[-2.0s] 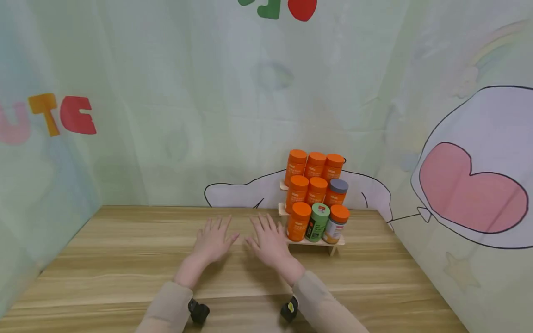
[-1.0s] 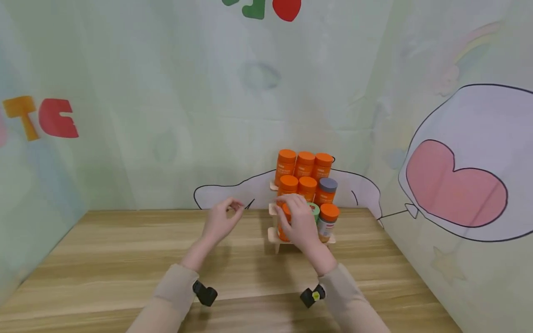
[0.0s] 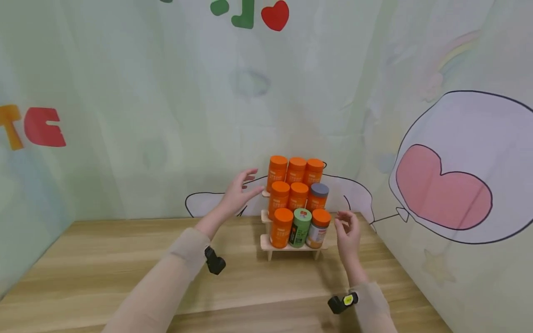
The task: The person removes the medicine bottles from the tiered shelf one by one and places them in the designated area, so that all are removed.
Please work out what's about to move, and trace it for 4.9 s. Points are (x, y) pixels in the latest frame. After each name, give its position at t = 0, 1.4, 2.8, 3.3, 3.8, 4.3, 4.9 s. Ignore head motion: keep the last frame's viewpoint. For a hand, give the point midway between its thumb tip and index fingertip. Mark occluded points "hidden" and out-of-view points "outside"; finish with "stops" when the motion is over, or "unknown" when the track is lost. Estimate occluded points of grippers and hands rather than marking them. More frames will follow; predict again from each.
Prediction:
orange medicine bottle: (277, 170) (277, 170) (272, 171) (257, 167) (248, 186) (249, 209) (251, 218)
left hand: (251, 177) (267, 162) (266, 163) (251, 158) (243, 177) (242, 201) (245, 209)
right hand: (328, 214) (315, 237) stops

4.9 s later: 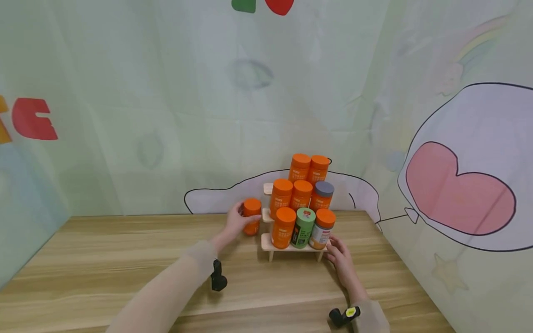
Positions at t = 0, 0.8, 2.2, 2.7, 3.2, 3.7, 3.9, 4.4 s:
left hand: (246, 207) (246, 210) (239, 188) (239, 166) (255, 153) (269, 146) (272, 147) (288, 152)

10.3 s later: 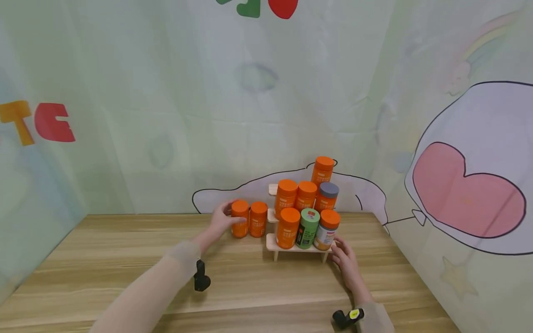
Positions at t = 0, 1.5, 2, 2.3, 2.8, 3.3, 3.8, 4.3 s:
left hand: (233, 208) (235, 199) (237, 189) (243, 182) (255, 173) (267, 165) (281, 159) (301, 156)

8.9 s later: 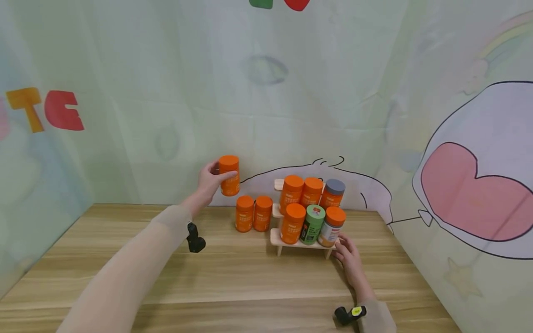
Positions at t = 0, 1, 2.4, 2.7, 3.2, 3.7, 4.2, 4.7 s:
orange medicine bottle: (230, 176) (222, 197) (226, 211) stops
left hand: (223, 165) (215, 188) (220, 201) (219, 201) (218, 201) (215, 187) (234, 176) (257, 176)

